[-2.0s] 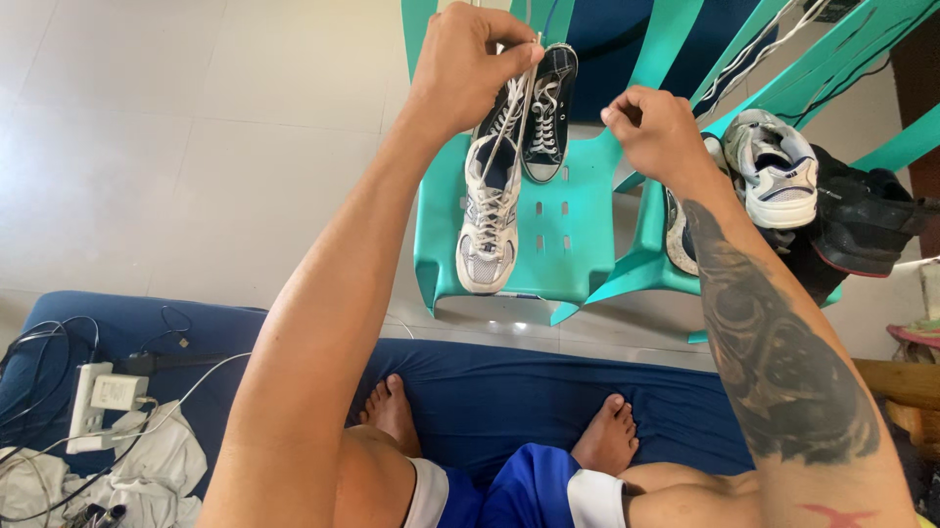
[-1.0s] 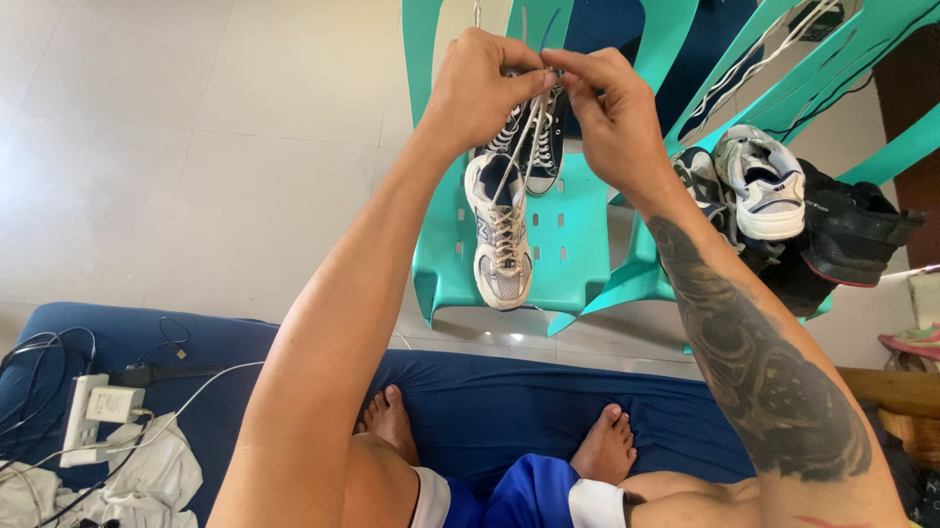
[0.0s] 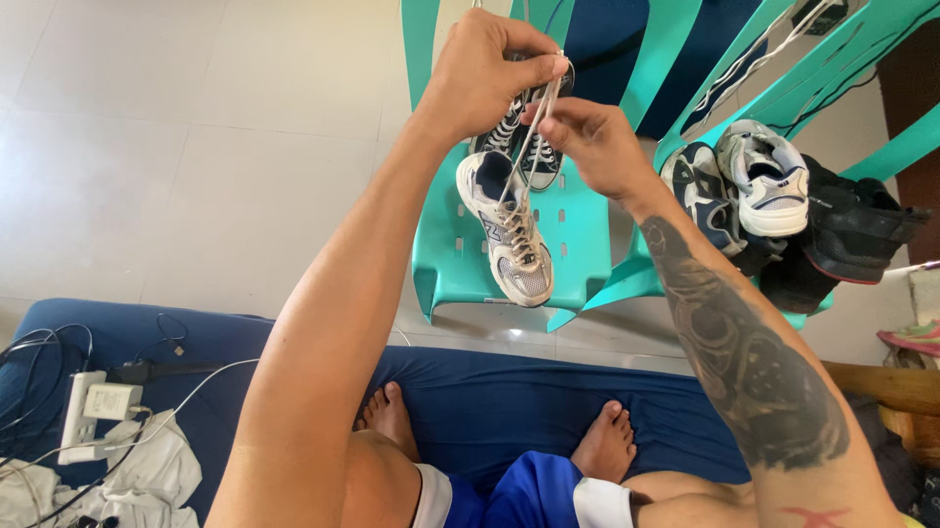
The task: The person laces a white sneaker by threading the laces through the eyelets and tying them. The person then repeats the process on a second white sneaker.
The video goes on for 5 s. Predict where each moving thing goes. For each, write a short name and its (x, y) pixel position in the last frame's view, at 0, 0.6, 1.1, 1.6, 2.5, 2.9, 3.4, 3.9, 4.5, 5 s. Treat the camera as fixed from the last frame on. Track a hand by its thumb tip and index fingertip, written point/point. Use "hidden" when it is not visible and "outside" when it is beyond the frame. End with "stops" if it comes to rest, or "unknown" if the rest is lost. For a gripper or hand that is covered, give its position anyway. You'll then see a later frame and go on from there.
white sneaker with laces: (504, 229) (502, 223) (507, 220) (511, 209) (535, 159) (518, 156) (525, 127) (515, 117) (501, 160) (486, 122)
left hand: (560, 63)/(553, 55) (551, 60)/(548, 55) (575, 32)/(563, 26) outside (466, 159)/(469, 164) (493, 167)/(490, 166) (512, 132)/(500, 139) (499, 96)/(494, 104) (487, 152)/(494, 156) (497, 121)/(484, 108)
right hand: (544, 125)/(530, 111) (539, 104)/(525, 103) (501, 234)/(549, 156) (524, 257)/(537, 182) (555, 200)/(550, 127) (548, 203)/(536, 123) (546, 180)/(563, 98) (536, 176)/(544, 90) (525, 212)/(522, 133) (505, 191)/(522, 104)

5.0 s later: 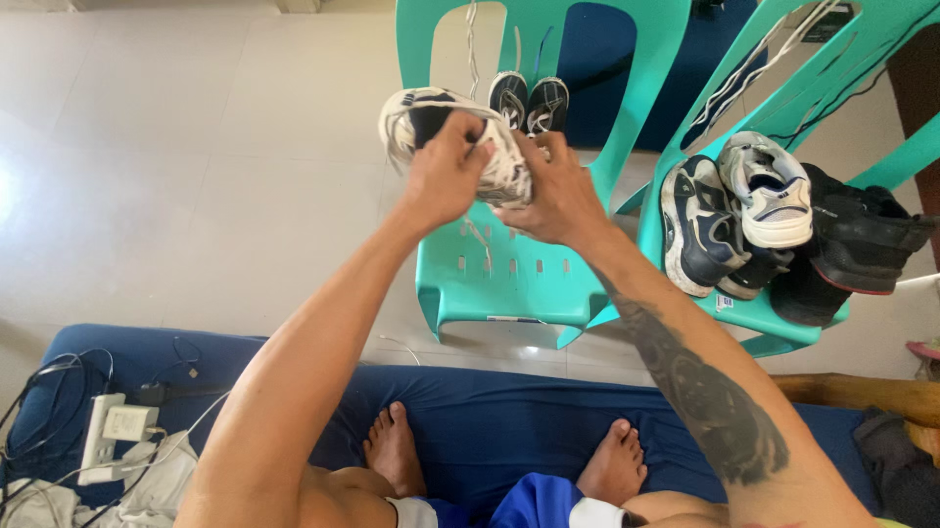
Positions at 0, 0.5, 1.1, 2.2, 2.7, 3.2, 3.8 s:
white sneaker with laces: (477, 150) (456, 166) (446, 217) (455, 230) (558, 221) (580, 207) (587, 221)
left hand: (488, 148)/(476, 135) (459, 131)/(447, 131) (449, 181)/(448, 172) (454, 191)/(456, 186) (574, 184)/(574, 178) (582, 195)/(585, 193) (606, 201)/(606, 193)
right hand: (498, 215)/(512, 131) (464, 230)/(493, 142) (508, 249)/(516, 240) (475, 260)/(506, 231) (571, 235)/(587, 213) (631, 215)/(648, 206) (636, 180)/(639, 181)

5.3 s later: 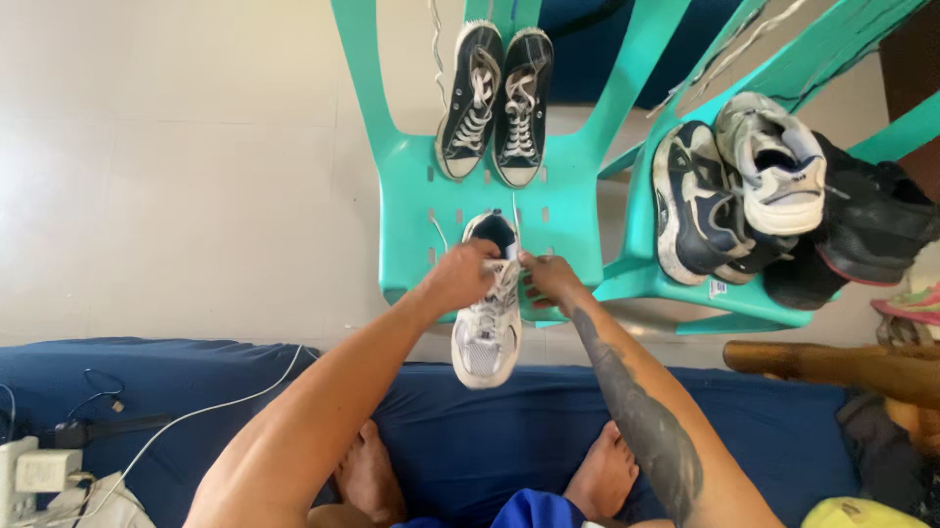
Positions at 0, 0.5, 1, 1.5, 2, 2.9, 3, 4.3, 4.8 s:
left hand: (489, 274)/(496, 252) (497, 293)/(504, 266) (493, 258)/(486, 258) (469, 223)/(458, 221) (467, 207)/(458, 220) (474, 214)/(465, 215) stops
right hand: (527, 257)/(527, 271) (571, 156)/(563, 158) (573, 151)/(564, 155) (543, 178)/(542, 176) (501, 212)/(496, 207) (491, 209)/(490, 212) stops

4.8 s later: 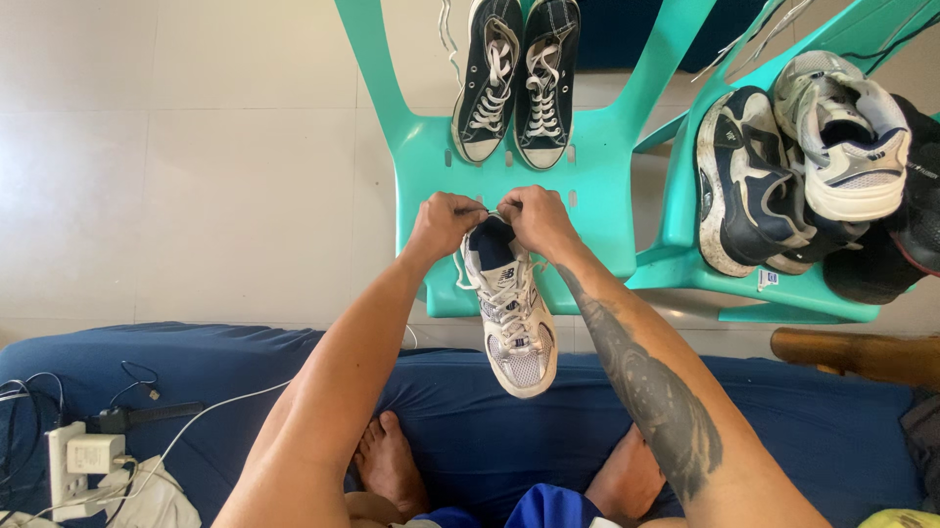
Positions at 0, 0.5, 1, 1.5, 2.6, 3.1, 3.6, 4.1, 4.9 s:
white sneaker with laces: (510, 305) (510, 308) (513, 307) (513, 302) (512, 286) (513, 287) (515, 293) stops
left hand: (482, 215)/(480, 211) (485, 214)/(480, 213) (412, 194)/(397, 192) (373, 179)/(369, 183) (474, 244)/(472, 263) (382, 176)/(394, 167) (442, 201)/(444, 207) (474, 214)/(477, 211) (478, 207)/(482, 204)
right hand: (503, 208)/(502, 210) (494, 207)/(491, 205) (512, 247)/(506, 204) (473, 251)/(477, 208) (500, 236)/(514, 197) (501, 239)/(511, 198) (499, 211)/(502, 201) stops

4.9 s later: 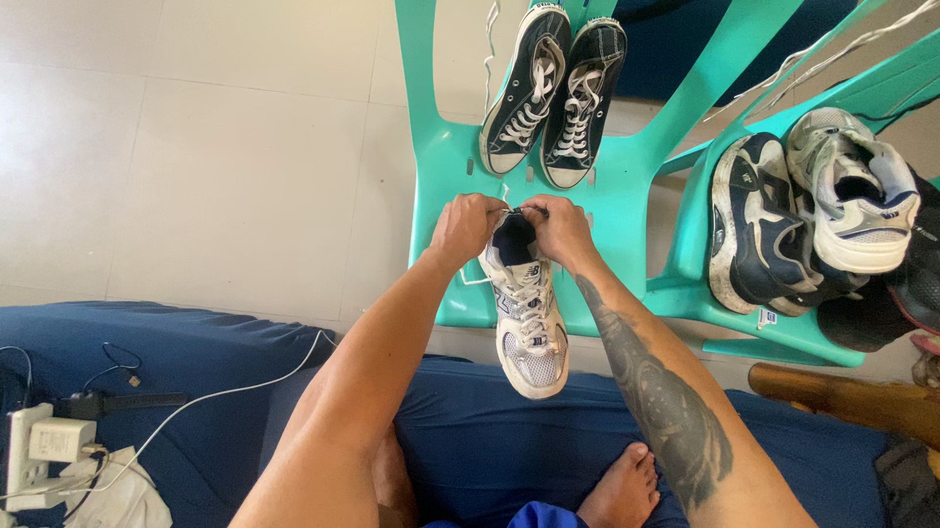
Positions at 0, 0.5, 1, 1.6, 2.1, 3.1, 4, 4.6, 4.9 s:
white sneaker with laces: (524, 305) (525, 303) (520, 304) (521, 304) (521, 305) (528, 306) (533, 302) (533, 306) (590, 245)
left hand: (501, 211)/(504, 209) (503, 209)/(507, 205) (504, 212)/(507, 209) (500, 216)/(503, 216) (498, 216)/(502, 217) (499, 207)/(502, 190) (512, 229)/(497, 189) (484, 247)/(490, 268) (541, 201)/(541, 207)
right hand: (525, 213)/(520, 206) (517, 211)/(522, 201) (522, 207)/(522, 202) (521, 204)/(523, 203) (519, 202)/(522, 203) (526, 207)/(522, 207) (618, 221)/(624, 219) (511, 298)/(539, 253) (553, 266)/(603, 197)

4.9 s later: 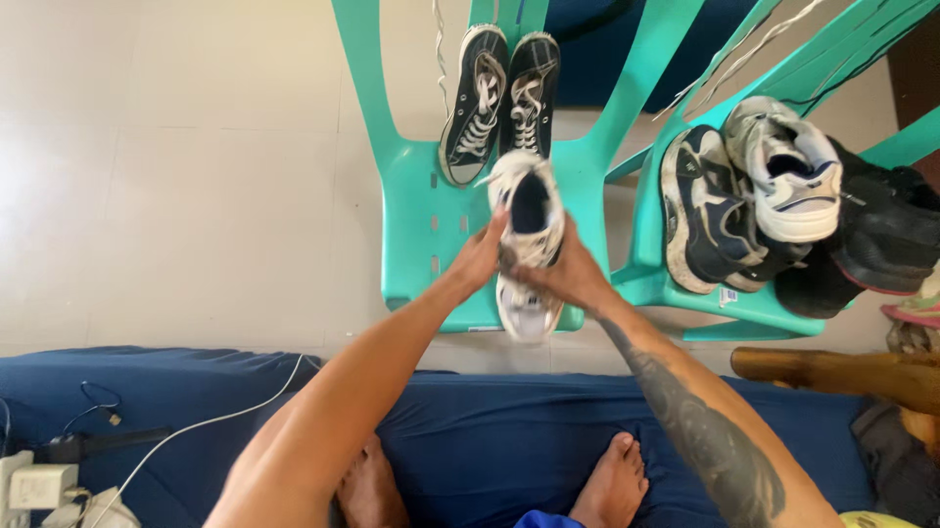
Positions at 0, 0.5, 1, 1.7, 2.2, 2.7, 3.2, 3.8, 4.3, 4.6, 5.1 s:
white sneaker with laces: (527, 246) (590, 125) (571, 145) (567, 178) stops
white sneaker without laces: (784, 169) (784, 169) (784, 169) (768, 167) (775, 169) (855, 91) (485, 215) (438, 246) (437, 314) (464, 301) (471, 265)
left hand: (497, 214)/(502, 220) (520, 197)/(512, 215) (495, 274)/(473, 263) (352, 243)/(338, 224) (287, 250)/(269, 233) (318, 223)/(303, 199) (384, 184)/(374, 179) (375, 247)/(358, 209) (401, 354)/(383, 341) (465, 372)/(464, 376) (458, 329)/(460, 336)
right hand: (515, 274)/(555, 204) (552, 177)/(614, 129) (546, 191)/(616, 139) (765, 153)/(790, 119) (766, 199)/(791, 178) (902, 128)/(928, 102) (590, 254)/(580, 230) (510, 298)/(521, 276) (463, 292)/(459, 269) (471, 279)/(465, 258) (483, 245)/(480, 225)

